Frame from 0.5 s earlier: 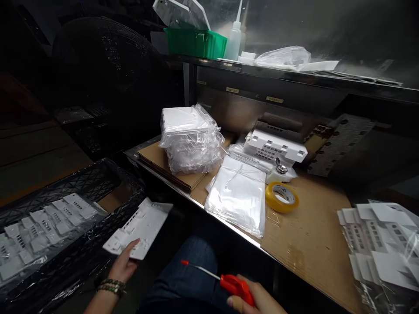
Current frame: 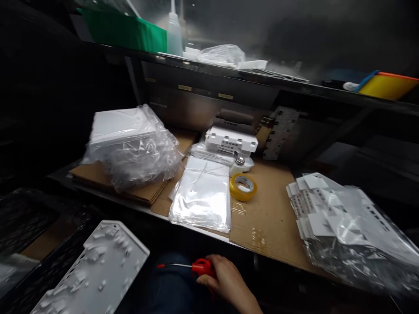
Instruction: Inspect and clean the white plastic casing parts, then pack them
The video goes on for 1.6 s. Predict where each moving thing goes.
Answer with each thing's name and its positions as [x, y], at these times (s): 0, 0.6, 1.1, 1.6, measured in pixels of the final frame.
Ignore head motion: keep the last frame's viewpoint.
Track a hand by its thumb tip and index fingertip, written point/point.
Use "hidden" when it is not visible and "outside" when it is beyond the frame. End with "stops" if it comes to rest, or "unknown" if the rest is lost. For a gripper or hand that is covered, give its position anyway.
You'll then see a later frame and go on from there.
white plastic casing: [156, 259] [255, 245] [282, 248] [256, 243]
red air blow gun: [202, 268] [212, 258] stops
right hand: [198, 280]/[203, 263] [306, 258]/[287, 250] [342, 271]/[315, 260] [297, 263]/[285, 252]

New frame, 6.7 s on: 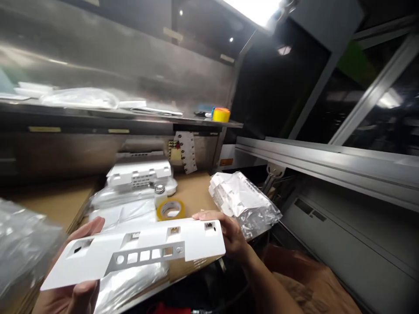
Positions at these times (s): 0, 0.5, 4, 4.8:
white plastic casing: [137, 250] [125, 275] [107, 272] [131, 271]
right hand: [211, 230]/[200, 221] [183, 250]/[183, 236] [184, 225]/[185, 220] [189, 221]/[191, 217]

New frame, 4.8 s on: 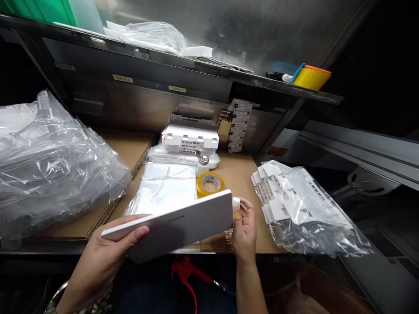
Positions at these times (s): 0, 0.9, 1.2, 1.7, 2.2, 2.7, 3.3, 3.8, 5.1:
white plastic casing: [175, 229] [159, 226] [149, 225] [149, 214] [153, 211] [154, 218] [156, 226] [169, 217] [134, 226]
small white wipe: [236, 202] [230, 184] [207, 156] [204, 155] [166, 208] [196, 186] [230, 177] [210, 224] [212, 216]
left hand: [146, 225]/[147, 214] [150, 240]/[151, 228] [148, 240]/[149, 226] [145, 235]/[146, 223] [146, 235]/[152, 221] [148, 244]/[152, 234] [141, 253]/[150, 241] [108, 211]/[145, 188] [85, 219]/[99, 192]
right hand: [238, 205]/[238, 199] [228, 183]/[227, 181] [206, 155]/[207, 155] [206, 155]/[206, 156] [165, 214]/[158, 211] [193, 193]/[189, 192] [226, 181]/[224, 179] [213, 226]/[211, 222] [219, 222]/[214, 216]

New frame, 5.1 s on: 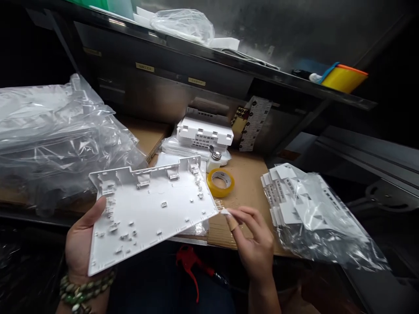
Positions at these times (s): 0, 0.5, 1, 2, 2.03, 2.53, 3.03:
white plastic casing: [149, 212] [148, 225] [153, 232] [167, 250] [168, 250] [168, 258] [155, 226]
small white wipe: [225, 211] [227, 207] [235, 191] [182, 208] [182, 206] [156, 196] [220, 164]
left hand: [108, 199]/[120, 176] [102, 208]/[117, 190] unknown
right hand: [232, 217]/[228, 211] [230, 211]/[226, 207] [238, 196]/[234, 190] [190, 213]/[182, 208] [190, 211]/[182, 206] [172, 199]/[163, 193] [220, 162]/[224, 164]

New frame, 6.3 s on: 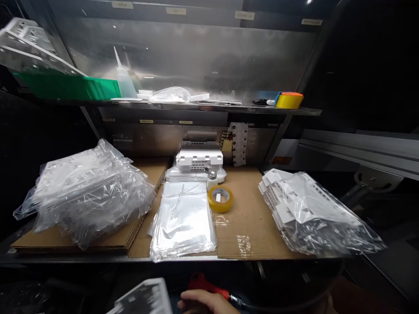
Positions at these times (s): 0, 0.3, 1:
white plastic casing: hidden [226, 262] [264, 248]
right hand: outside/[177, 299] [260, 254]/[243, 253] [308, 256]/[288, 250]

